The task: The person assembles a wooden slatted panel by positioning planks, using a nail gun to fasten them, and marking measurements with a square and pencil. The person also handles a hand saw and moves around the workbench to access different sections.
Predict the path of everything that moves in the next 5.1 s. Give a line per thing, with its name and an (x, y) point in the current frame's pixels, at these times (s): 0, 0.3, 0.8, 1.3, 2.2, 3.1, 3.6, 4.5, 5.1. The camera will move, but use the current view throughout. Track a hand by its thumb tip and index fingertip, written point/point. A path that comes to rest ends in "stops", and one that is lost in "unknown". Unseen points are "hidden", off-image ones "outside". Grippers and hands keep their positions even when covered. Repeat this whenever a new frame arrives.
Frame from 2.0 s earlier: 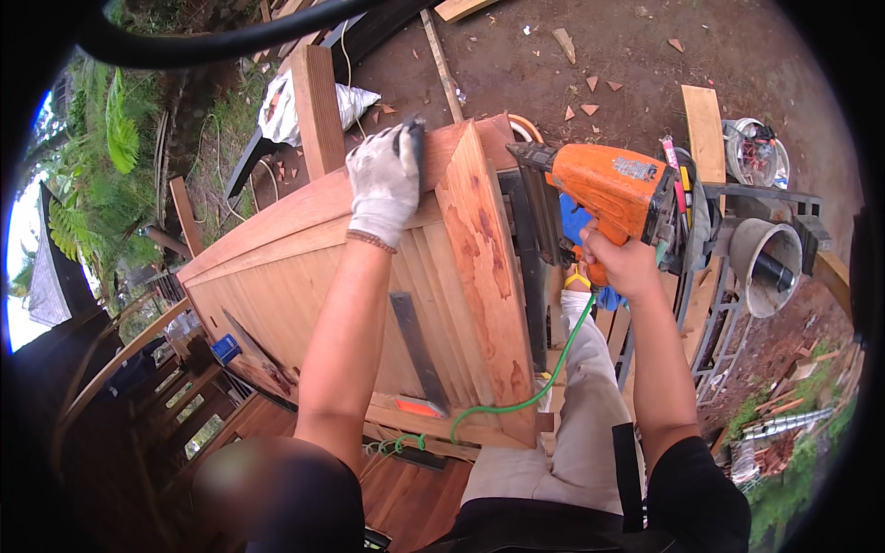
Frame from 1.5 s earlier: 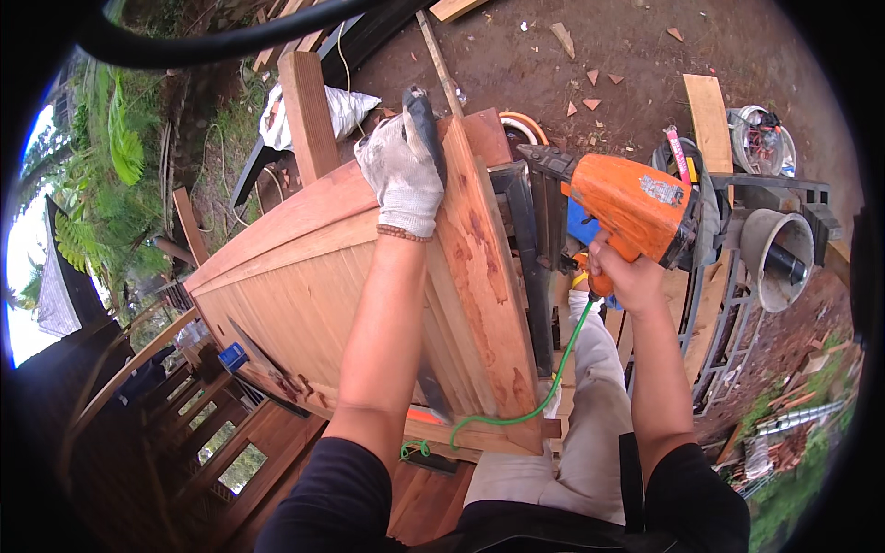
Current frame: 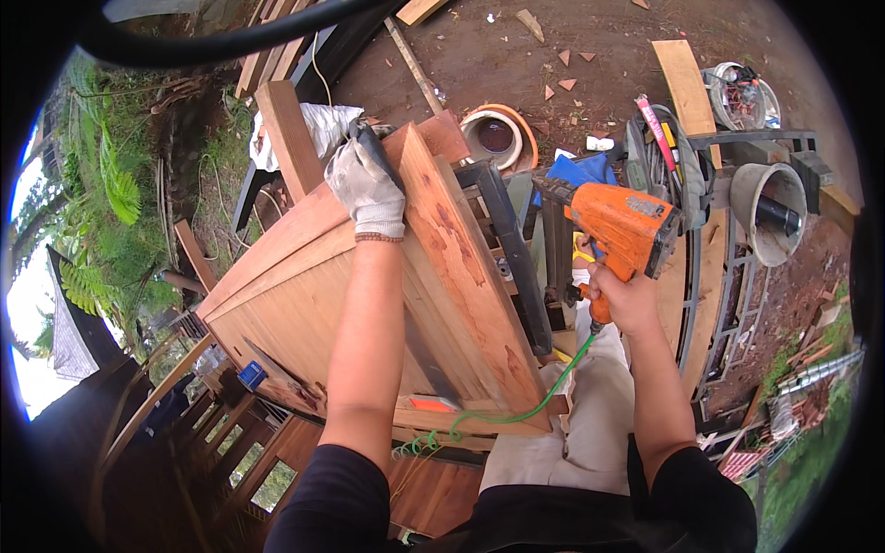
orange pneumatic nail gun: (615, 232) (633, 296) (599, 383) (417, 352) (393, 371) stops
green coiled air hose: (477, 416) (484, 437) (486, 464) (399, 440) (382, 432) (371, 440) stops
green-handled hammer: hidden (650, 225) (650, 225) (650, 225) (650, 225) (657, 237) (632, 229) (619, 231) (624, 237)
left hand: (362, 136)/(372, 139) (361, 127)/(368, 124) (383, 322)/(392, 301) (421, 403)/(393, 396) (415, 401)/(384, 390) (537, 374)/(527, 348) (533, 375)/(525, 348) (532, 380)/(526, 358) (534, 381)/(527, 359)
right hand: (589, 267)/(591, 262) (609, 320)/(618, 305) (569, 411)/(574, 376) (397, 382)/(395, 369) (590, 347)/(587, 334) (649, 255)/(661, 246) (625, 253)/(638, 233) (624, 249)/(624, 230) (652, 204)/(660, 209)

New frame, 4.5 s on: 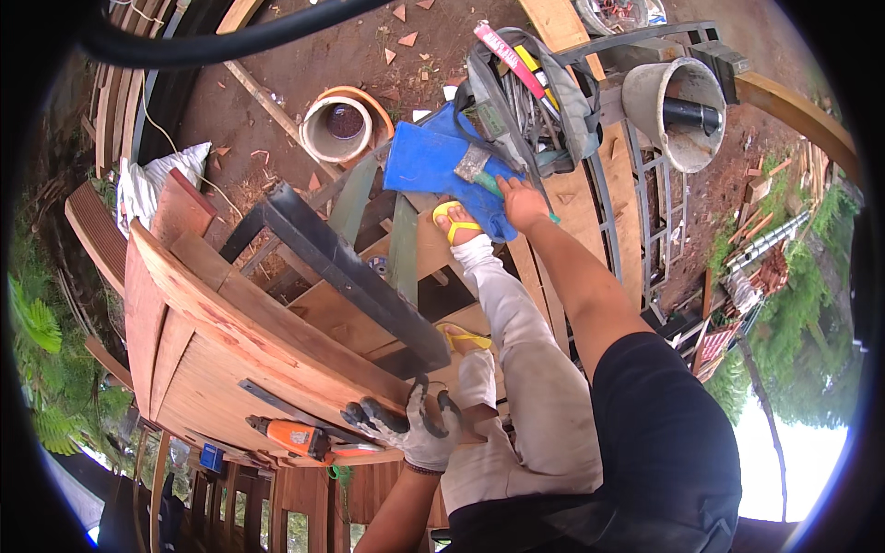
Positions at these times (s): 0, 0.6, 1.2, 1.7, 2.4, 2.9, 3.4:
green-handled hammer: (495, 185) (506, 205) stops
long metal drill bit: hidden (540, 133) (567, 186) (523, 512) (126, 118) (118, 168) (114, 177)
left hand: (439, 401)/(419, 386) (442, 402)/(420, 388) (456, 374)/(432, 356) (460, 349)/(425, 318) (478, 363)/(455, 328) (480, 363)/(460, 332) (485, 369)/(457, 337)
right hand: (509, 202)/(503, 180) (530, 140)/(541, 143) (579, 208)/(586, 209) unknown

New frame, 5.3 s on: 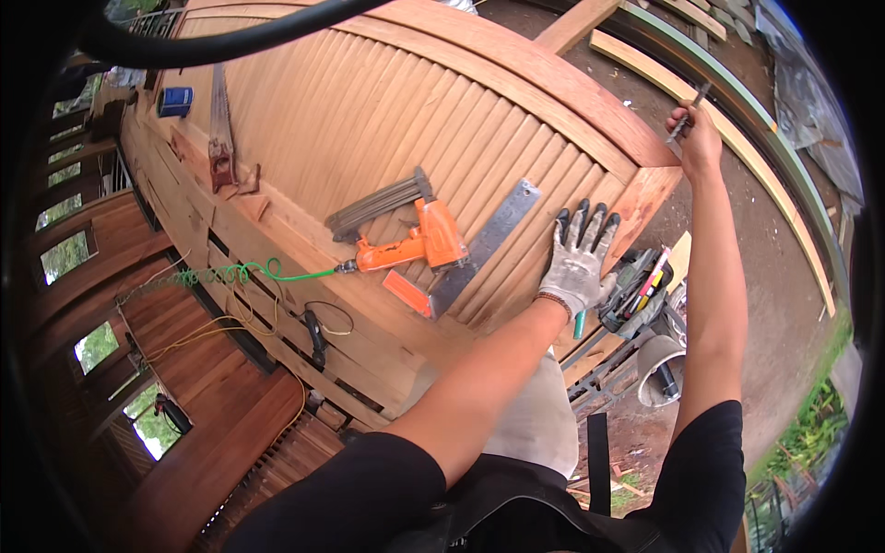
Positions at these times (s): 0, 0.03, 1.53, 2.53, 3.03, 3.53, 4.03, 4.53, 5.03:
orange pneumatic nail gun: (415, 235) (415, 235) (413, 234) (632, 326) (684, 276) (691, 241) stops
green coiled air hose: (235, 271) (235, 271) (310, 259) (483, 377) (608, 378) (628, 352) (627, 350) (626, 349) (618, 350)
long metal drill bit: (687, 115) (689, 115) (667, 110) (660, 101) (662, 110) stops
left hand: (612, 275)/(609, 215) (614, 276)/(611, 214) (710, 71)/(712, 80) (695, 46)/(689, 62) (698, 45)/(693, 66) (700, 48)/(691, 67) stops
right hand: (693, 104)/(678, 99) (690, 109)/(678, 103) (369, 240)/(378, 240) (594, 324)/(591, 324) (676, 276)/(668, 277) (689, 239)/(680, 237) stops

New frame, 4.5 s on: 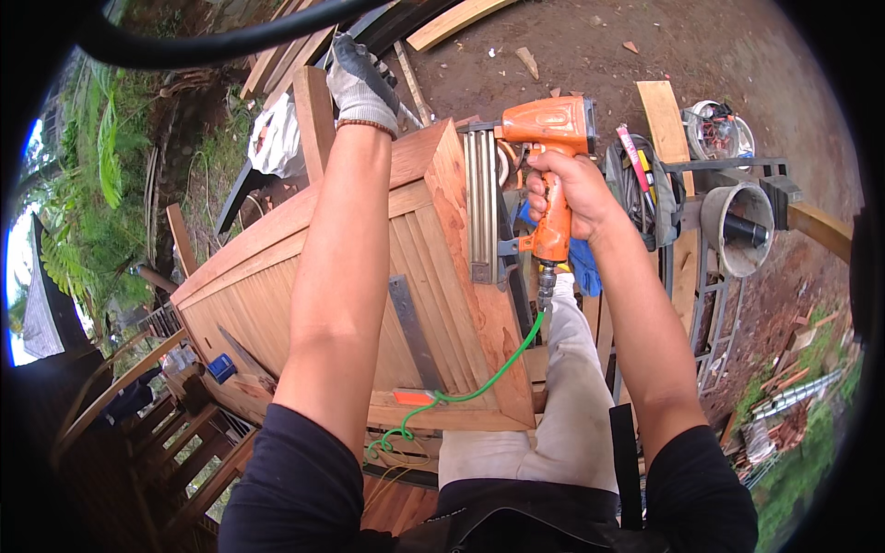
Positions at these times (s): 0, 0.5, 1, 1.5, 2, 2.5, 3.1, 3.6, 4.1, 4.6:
orange pneumatic nail gun: (542, 152) (543, 147) (543, 146) (544, 147) (547, 165) (544, 158) (544, 156) (570, 263) (554, 332) (406, 342)
green coiled air hose: (438, 398) (440, 397) (443, 398) (445, 399) (443, 405) (441, 402) (439, 402) (423, 450) (412, 474) (332, 475)
long metal drill bit: (402, 108) (400, 107) (401, 107) (400, 108) (401, 108) (400, 108) (402, 107) (397, 107) (334, 107) (305, 493)
left hand: (340, 34)/(358, 52) (340, 35)/(358, 52) (340, 35)/(359, 50) (339, 36)/(358, 51) (341, 34)/(358, 50) (339, 35)/(359, 49) (338, 36)/(359, 50) (342, 36)/(359, 51) (320, 115)/(336, 111) outside/(335, 529)
right hand: (531, 158)/(531, 165) (532, 157)/(528, 165) (532, 156)/(524, 164) (532, 157)/(529, 165) (538, 174)/(526, 180) (534, 164)/(529, 172) (531, 165)/(529, 173) (566, 268)/(551, 261) (539, 344)/(531, 327) (395, 349)/(394, 338)

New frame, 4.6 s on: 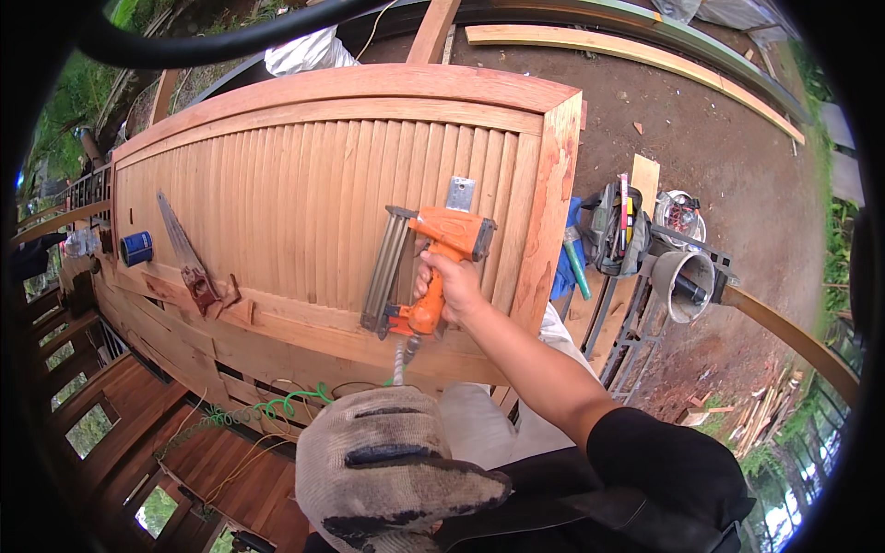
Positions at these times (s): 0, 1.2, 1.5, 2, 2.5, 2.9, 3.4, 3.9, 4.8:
orange pneumatic nail gun: (437, 252) (383, 260) (383, 260) (383, 260) (383, 260) (383, 260) (383, 260) (387, 253) (341, 238)
green coiled air hose: (277, 405) (253, 373) (253, 373) (253, 373) (253, 373) (253, 373) (253, 373) (261, 368) (225, 374)
long metal drill bit: (400, 366) hidden hidden (368, 454) (494, 366) (639, 319) hidden hidden hidden
left hand: (469, 490)/(448, 440) (394, 446)/(398, 446) (383, 440)/(387, 433) (328, 450)/(325, 440) (368, 423)/(376, 412) (345, 427)/(347, 430) (386, 457)/(387, 453) (387, 496)/(393, 495) (315, 477)/(326, 475)
right hand: (424, 253)/(420, 246) (449, 308)/(455, 286) (458, 348)/(458, 311) (388, 455)/(382, 437) (506, 393)/(506, 382) (634, 337)/(637, 335) (493, 322)/(494, 317) (399, 290)/(374, 267) (347, 264)/(341, 238)

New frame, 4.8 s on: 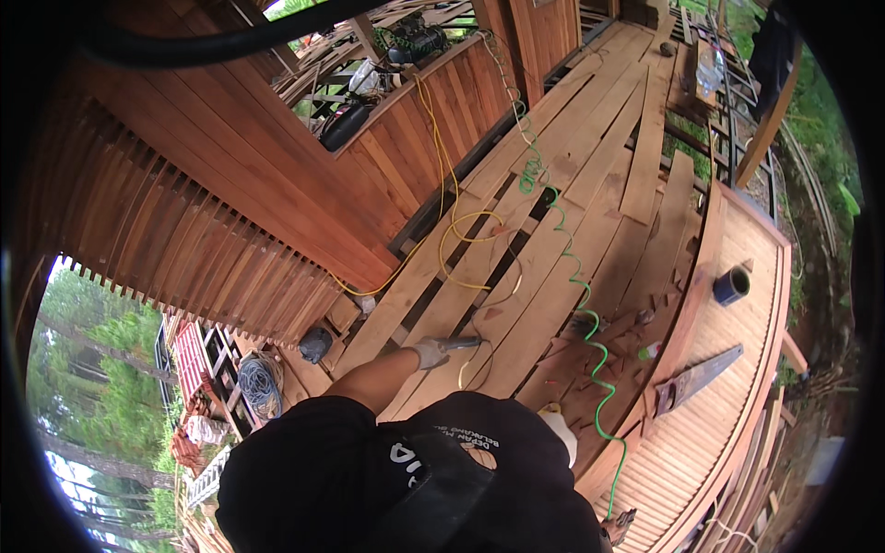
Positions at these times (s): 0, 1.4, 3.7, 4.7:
orange pneumatic nail gun: (618, 527) (649, 213) (561, 113) (558, 122)
green coiled air hose: (578, 276) (611, 155) (508, 133) hidden
left hand: (449, 359)/(440, 357) (623, 123)/(631, 124) (544, 124)/(544, 137) (612, 199)/(605, 204)
right hand: (604, 515)/(617, 515) (658, 227)/(664, 229) (615, 249)/(614, 258) (499, 328)/(494, 327)

